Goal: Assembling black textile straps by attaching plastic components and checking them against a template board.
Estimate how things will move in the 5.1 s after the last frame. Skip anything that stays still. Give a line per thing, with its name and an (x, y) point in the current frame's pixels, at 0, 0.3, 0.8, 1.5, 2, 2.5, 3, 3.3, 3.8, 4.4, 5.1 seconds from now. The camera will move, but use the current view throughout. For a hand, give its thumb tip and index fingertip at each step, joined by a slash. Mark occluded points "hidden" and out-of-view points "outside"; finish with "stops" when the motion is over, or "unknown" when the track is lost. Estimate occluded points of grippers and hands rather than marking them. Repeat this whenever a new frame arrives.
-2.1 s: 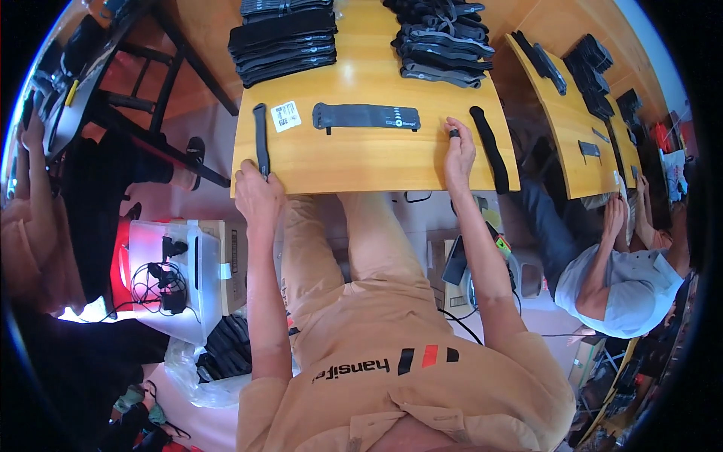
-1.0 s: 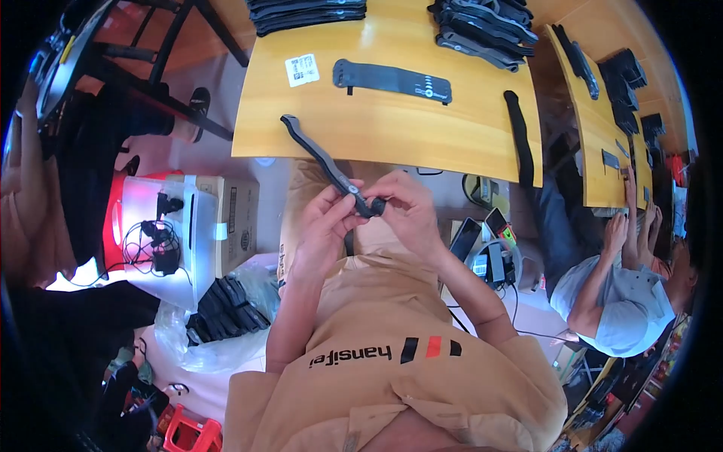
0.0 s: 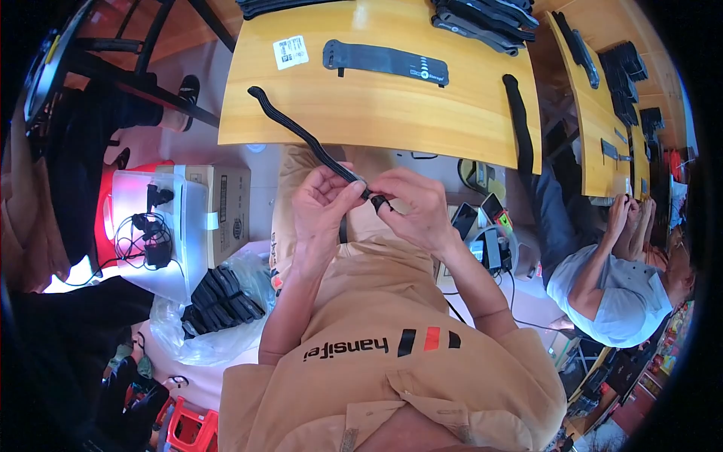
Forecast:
bundle of dark gray straps: (308, 140) (305, 138) (306, 140) (305, 137) (302, 143) (302, 143) (308, 141) (304, 141) (313, 137) (331, 157) (330, 165)
left hand: (360, 183)/(349, 166) (361, 183)/(350, 166) (358, 184)/(348, 168) (362, 185)/(350, 164) (362, 186)/(352, 166) (360, 184)/(351, 166) (356, 186)/(351, 197) (348, 186)/(346, 198) (346, 187)/(342, 205) (341, 219)/(339, 233) (341, 198)/(345, 227)
right hand: (385, 201)/(375, 187) (384, 201)/(376, 186) (388, 200)/(373, 187) (376, 199)/(372, 185) (372, 198)/(374, 184) (370, 194)/(373, 179) (366, 193)/(369, 181) (362, 192)/(366, 179) (366, 189)/(369, 182) (363, 232)/(361, 231) (375, 190)/(379, 220)

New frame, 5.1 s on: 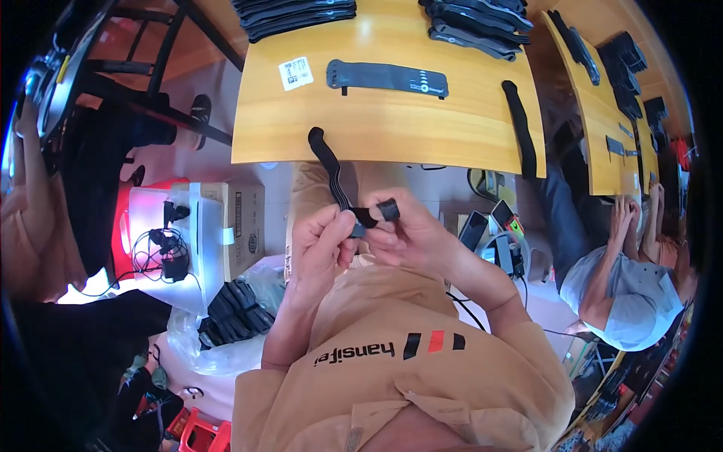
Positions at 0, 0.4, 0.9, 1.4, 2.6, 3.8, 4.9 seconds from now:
bundle of dark gray straps: (334, 181) (340, 173) (280, 265) (259, 125) (266, 112) stops
dark gray strap with logo: (361, 215) (352, 217) (510, 157) (439, 227) (389, 151) (386, 98) (387, 98)
left hand: (346, 212)/(351, 238) (346, 211)/(347, 239) (204, 289)/(208, 297) (242, 160)/(255, 181) (345, 163)/(343, 162) (331, 90)/(325, 89) (335, 93)/(328, 91)
right hand: (378, 203)/(382, 231) (358, 221)/(368, 225) (583, 148)/(574, 150) (497, 218)/(495, 224) (457, 146)/(456, 137) (448, 110)/(448, 99) (451, 109)/(455, 100)

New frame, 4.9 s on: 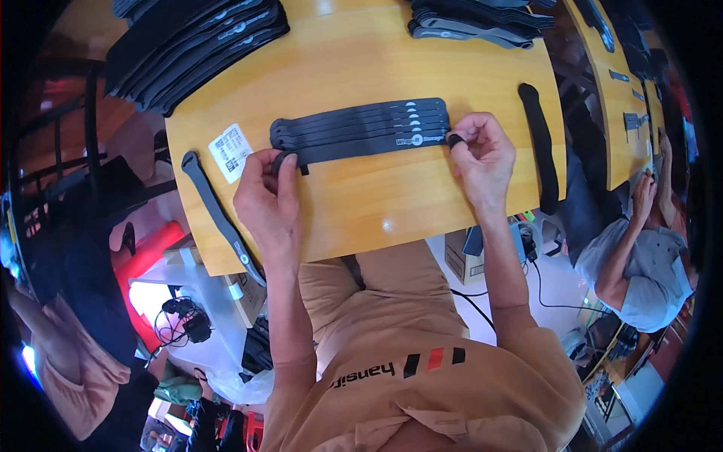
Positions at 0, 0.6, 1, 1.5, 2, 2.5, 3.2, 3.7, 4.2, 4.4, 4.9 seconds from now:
bundle of dark gray straps: (219, 217) (219, 217) (219, 217) (219, 217) (219, 217) (219, 217) (203, 215) (274, 279) (284, 272) (279, 272) (280, 265)
left hand: (290, 158)/(280, 158) (284, 157)/(274, 158) (283, 155)/(275, 157) (280, 153)/(264, 146) (387, 169)/(358, 112) (400, 168)/(371, 110) (240, 236)/(212, 233) (308, 276)/(300, 269) (330, 301)/(328, 277) (334, 301)/(327, 277) (342, 299)/(330, 278)
right hand: (450, 137)/(456, 127) (445, 137)/(451, 129) (444, 136)/(450, 127) (445, 133)/(450, 124) (434, 151)/(432, 108) (422, 166)/(413, 115) (449, 150)/(447, 121) (352, 313)/(331, 308) (370, 304)/(345, 299) (371, 304)/(354, 301) (368, 300)/(357, 294)

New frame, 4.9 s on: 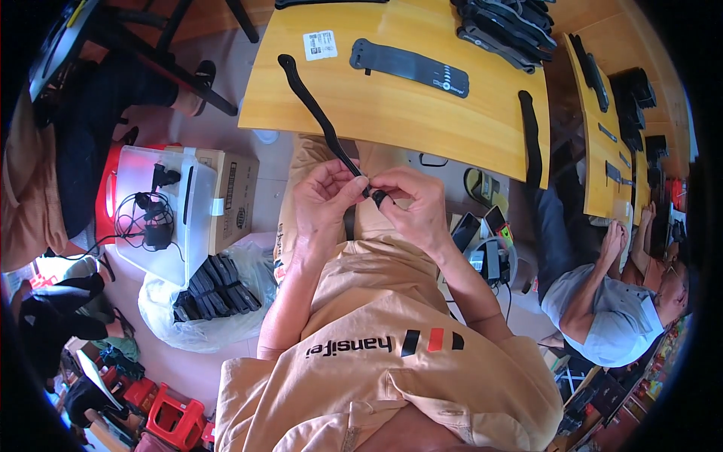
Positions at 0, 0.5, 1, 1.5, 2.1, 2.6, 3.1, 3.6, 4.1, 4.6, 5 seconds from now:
bundle of dark gray straps: (324, 124) (313, 126) (312, 123) (319, 122) (324, 121) (322, 120) (308, 120) (303, 135) (309, 143) (302, 135) (307, 140)
left hand: (361, 177)/(355, 161) (361, 181)/(351, 165) (356, 172)/(349, 158) (357, 171)/(350, 157) (362, 176)/(355, 161) (360, 175)/(353, 163) (355, 172)/(346, 159) (357, 179)/(356, 189) (350, 178)/(356, 194) (353, 178)/(349, 197) (348, 180)/(354, 192)
right hand: (381, 194)/(375, 180) (372, 197)/(371, 179) (381, 186)/(372, 175) (373, 188)/(370, 174) (382, 191)/(371, 179) (381, 193)/(370, 181) (375, 189)/(370, 177) (368, 191)/(366, 180) (363, 190)/(362, 179) (365, 185)/(359, 174) (361, 183)/(357, 173)

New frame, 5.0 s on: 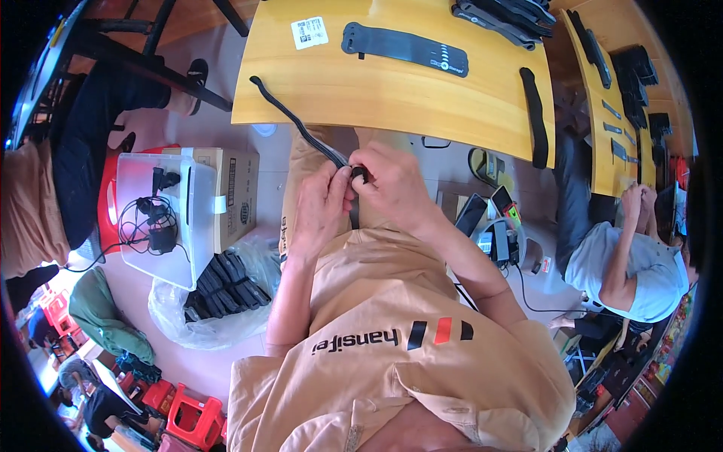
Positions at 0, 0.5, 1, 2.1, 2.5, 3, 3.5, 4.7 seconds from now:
bundle of dark gray straps: (303, 130) (294, 132) (320, 156) (348, 168) (385, 203) (219, 203) (271, 78) (289, 53)
dark gray strap with logo: hidden hidden hidden (360, 207) (405, 185) (554, 170) (499, 208) (413, 84)
left hand: (348, 168)/(355, 180) (333, 174)/(342, 195) (337, 225)/(340, 244) (350, 203)/(351, 237) (348, 221)/(330, 259) (161, 247)/(164, 269) (263, 116)/(286, 140) (359, 75)/(354, 74)
right hand: (362, 171)/(356, 160) (369, 179)/(361, 168) (365, 237)/(364, 229) (354, 216)/(371, 213) (386, 204)/(387, 218) (568, 148)/(566, 166) (513, 192)/(498, 188) (479, 99)/(478, 95)

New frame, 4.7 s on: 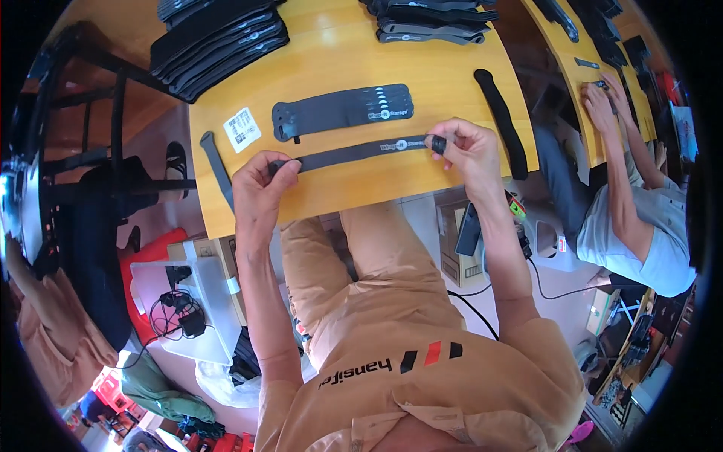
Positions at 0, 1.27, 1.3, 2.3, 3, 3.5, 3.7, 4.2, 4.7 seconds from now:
dark gray strap with logo: (355, 153) (348, 131) (347, 130) (347, 131) (346, 131) (347, 130) (347, 130) (347, 127) (344, 121)
left hand: (298, 164)/(294, 163) (287, 141)/(282, 142) (286, 142)/(281, 142) (286, 141)/(281, 141) (288, 138)/(281, 141) (286, 137)/(279, 143) (288, 136)/(279, 141) (285, 135)/(270, 130) (325, 138)/(292, 105)
right hand: (431, 138)/(428, 133) (419, 122)/(415, 115) (418, 122)/(415, 115) (424, 127)/(416, 116) (423, 125)/(417, 115) (423, 125)/(416, 115) (422, 125)/(416, 115) (422, 119)/(417, 114) (412, 124)/(408, 95)

